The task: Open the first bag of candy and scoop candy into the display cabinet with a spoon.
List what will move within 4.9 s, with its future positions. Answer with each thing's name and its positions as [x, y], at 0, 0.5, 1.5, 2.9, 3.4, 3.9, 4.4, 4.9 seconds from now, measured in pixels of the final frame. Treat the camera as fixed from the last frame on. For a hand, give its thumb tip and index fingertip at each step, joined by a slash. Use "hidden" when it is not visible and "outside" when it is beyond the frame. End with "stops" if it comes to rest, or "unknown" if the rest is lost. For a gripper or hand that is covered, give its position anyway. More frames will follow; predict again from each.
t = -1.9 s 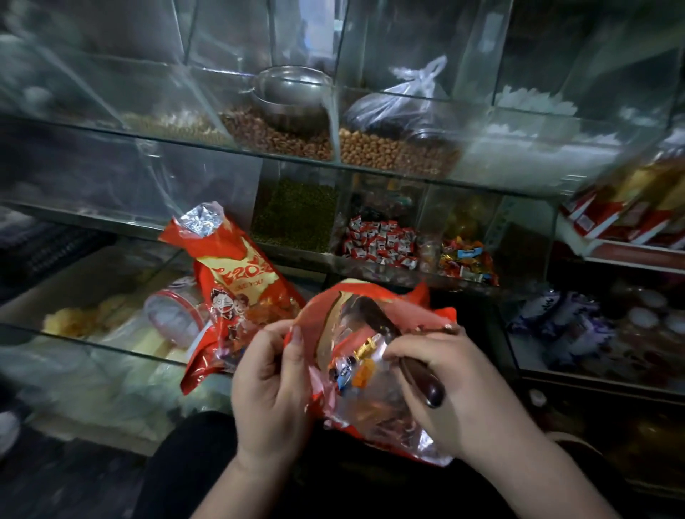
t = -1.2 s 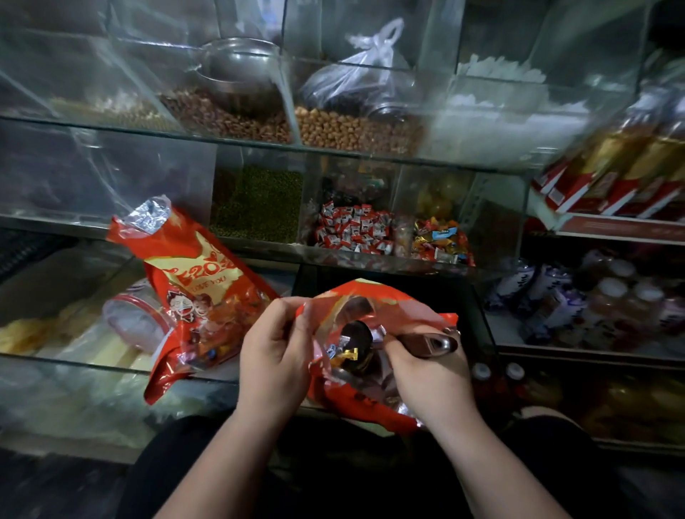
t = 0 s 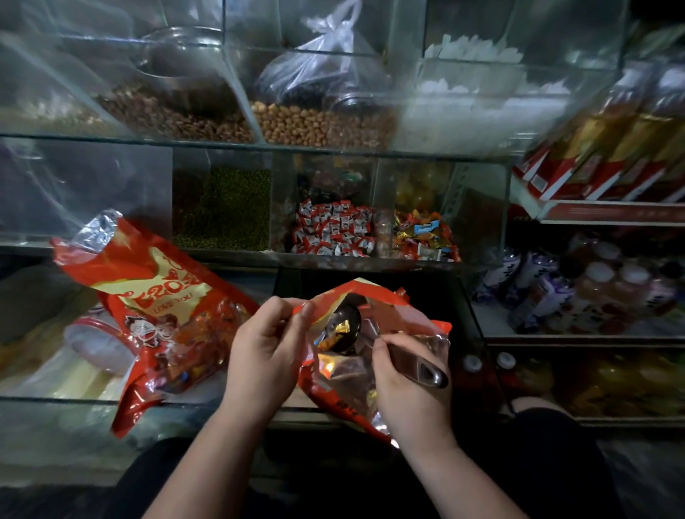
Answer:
red candy bag: [362, 358] [358, 357] [345, 345] [345, 345] [369, 385] [349, 389] [370, 364] [352, 327]
metal spoon with dark handle: [383, 348] [378, 342] [562, 348] [489, 237] [469, 289] [439, 364] [389, 340] [443, 363]
left hand: [307, 306]/[309, 318] [301, 304]/[297, 324] [390, 313]/[364, 275] [425, 255]/[405, 208] [376, 317]/[356, 321] [343, 302]/[336, 314] [310, 328]/[315, 339] [422, 331]/[431, 310]
right hand: [377, 344]/[372, 349] [368, 336]/[380, 324] [522, 335]/[537, 335] [483, 252]/[477, 242] unknown

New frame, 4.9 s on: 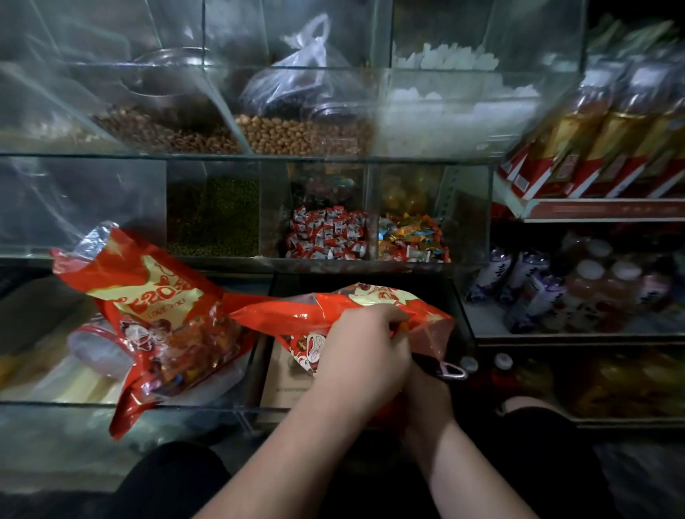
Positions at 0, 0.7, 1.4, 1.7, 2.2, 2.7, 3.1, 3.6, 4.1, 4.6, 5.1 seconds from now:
red candy bag: [332, 326] [313, 326] [335, 323] [353, 321] [353, 321] [353, 321] [353, 321] [353, 321] [346, 309] [356, 317] [335, 301]
metal spoon with dark handle: [426, 362] [406, 335] [455, 339] [526, 336] [632, 341] [618, 291] [559, 249] [457, 233] [425, 247] [419, 254] [408, 236]
left hand: [398, 329]/[409, 309] [257, 269]/[265, 254] [328, 314]/[354, 310] [356, 307]/[370, 307] [464, 319]/[450, 292] [457, 268]/[444, 248] [439, 220]/[427, 199] [425, 247]/[416, 217] [437, 375]/[433, 307] [364, 275]/[370, 271] [249, 230]/[257, 228]
right hand: [381, 358]/[387, 347] [410, 324]/[403, 321] [450, 328]/[444, 330] [535, 317]/[533, 328] [619, 324]/[622, 334] [603, 274]/[619, 281] [553, 239]/[557, 239] [445, 243]/[440, 240] [410, 268]/[409, 253] [432, 294]/[408, 242] [390, 318]/[412, 257]

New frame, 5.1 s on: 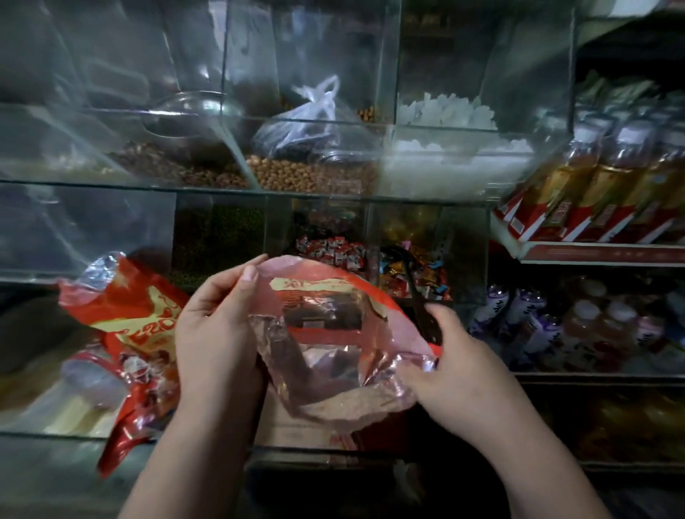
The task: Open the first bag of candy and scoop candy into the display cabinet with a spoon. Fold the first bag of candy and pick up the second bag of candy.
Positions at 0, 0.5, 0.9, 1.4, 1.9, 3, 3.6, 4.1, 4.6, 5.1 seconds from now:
red candy bag: [337, 342] [341, 347] [340, 349] [311, 349] [307, 359] [316, 352] [329, 409] [328, 386] [314, 360] [332, 379]
left hand: [257, 273]/[265, 270] [301, 355]/[292, 286] [307, 339]/[305, 326] [267, 323]/[255, 318] [273, 337]/[272, 330] [229, 331]/[229, 322] [243, 353]/[226, 368] [240, 432]/[248, 406] [292, 365]/[290, 355] [297, 373]/[300, 357]
right hand: [391, 362]/[413, 300] [416, 293]/[419, 305] [406, 332]/[398, 326] [340, 339]/[336, 334] [339, 354]/[332, 343] [400, 315]/[391, 317] [413, 331]/[392, 344] [388, 344]/[383, 300] [332, 348]/[404, 272] [359, 368]/[358, 353]

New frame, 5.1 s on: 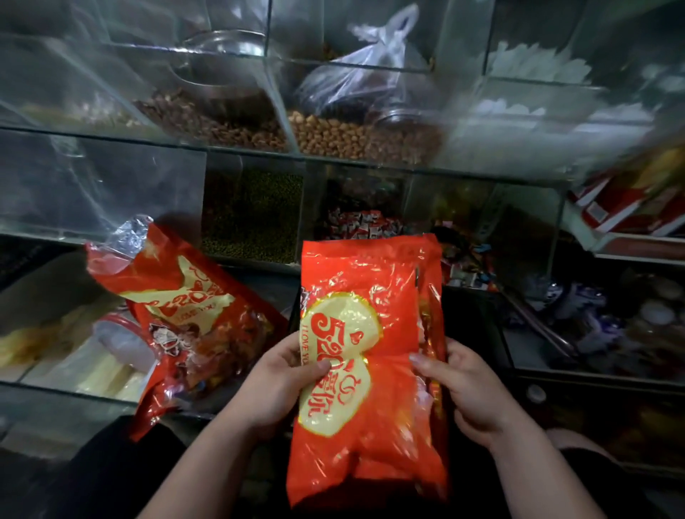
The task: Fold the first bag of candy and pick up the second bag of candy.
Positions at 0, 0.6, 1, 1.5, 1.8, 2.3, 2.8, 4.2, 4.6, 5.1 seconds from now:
red candy bag: [369, 369] [367, 376] [380, 416] [363, 399] [272, 383] [142, 381] [135, 397] [241, 352] [232, 344] [212, 326]
red candy bag with torn foil top: [182, 316] [182, 316] [182, 316] [182, 316] [182, 316] [128, 287] [183, 285] [341, 336] [331, 335] [334, 336]
left hand: [332, 362]/[335, 343] [298, 367]/[310, 362] [328, 394]/[309, 364] [333, 422]/[323, 353] [223, 389]/[218, 364] [89, 411]/[78, 400] [68, 420]/[52, 419] [245, 360]/[236, 352] [241, 337]/[229, 322] [287, 294]/[281, 297]
right hand: [401, 363]/[399, 345] [412, 358]/[398, 350] [390, 398]/[399, 345] [351, 381]/[382, 351] [244, 351]/[281, 310] [146, 274]/[166, 274] [232, 264]/[248, 286] [326, 322]/[342, 315] [296, 340]/[320, 291] [279, 370]/[336, 274]

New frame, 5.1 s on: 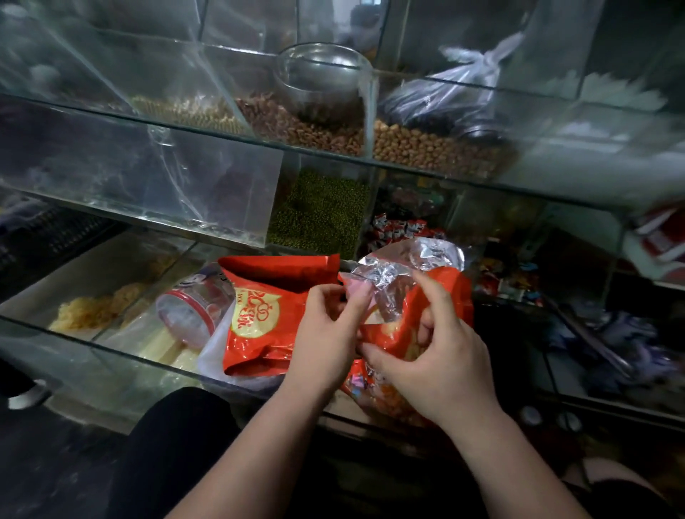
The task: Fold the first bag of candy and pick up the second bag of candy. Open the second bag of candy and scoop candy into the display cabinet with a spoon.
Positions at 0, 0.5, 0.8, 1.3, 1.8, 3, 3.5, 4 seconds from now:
red candy bag with torn foil top: [407, 326] [428, 349] [430, 360] [463, 309] [446, 357] [496, 341] [496, 354] [488, 352]
metal spoon with dark handle: [557, 308] [557, 308] [557, 308] [557, 308] [557, 308] [562, 263] [584, 299] [622, 364]
left hand: [369, 283]/[352, 287] [406, 338]/[395, 355] [416, 316]/[394, 336] [383, 264]/[375, 227] [360, 325]/[362, 290] [443, 295]/[440, 279] [443, 301]/[426, 288] [437, 290]/[434, 284]
right hand: [360, 350]/[413, 270] [449, 290]/[460, 305] [446, 317]/[463, 332] [557, 272]/[566, 323] [533, 333]/[556, 367] [558, 261]/[566, 251] unknown

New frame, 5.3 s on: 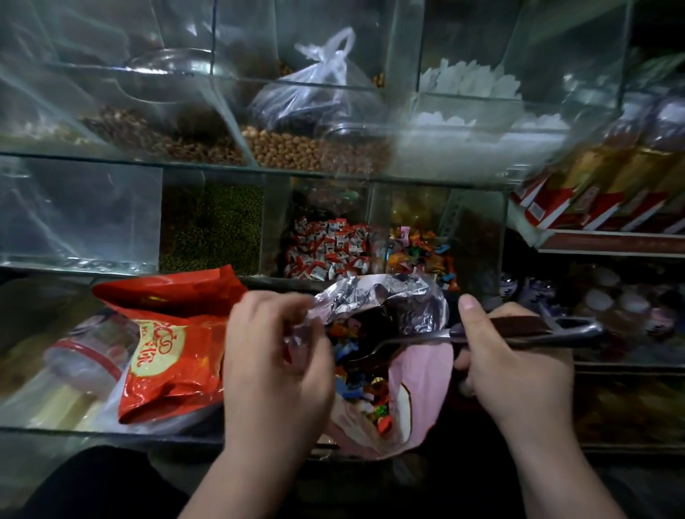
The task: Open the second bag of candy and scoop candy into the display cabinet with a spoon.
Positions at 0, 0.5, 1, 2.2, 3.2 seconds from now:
red candy bag with torn foil top: [375, 366] [409, 366] [409, 366] [409, 366] [346, 426]
metal spoon with dark handle: [460, 334] [529, 351] [567, 359] [499, 259] [435, 415]
left hand: [320, 322]/[313, 301] [372, 324]/[339, 290] [375, 322]/[348, 283] [426, 230]/[422, 203] [294, 386]/[301, 322]
right hand: [477, 294]/[470, 331] [557, 320]/[532, 351] [563, 336]/[526, 337] [492, 252]/[483, 256] [398, 392]/[411, 432]

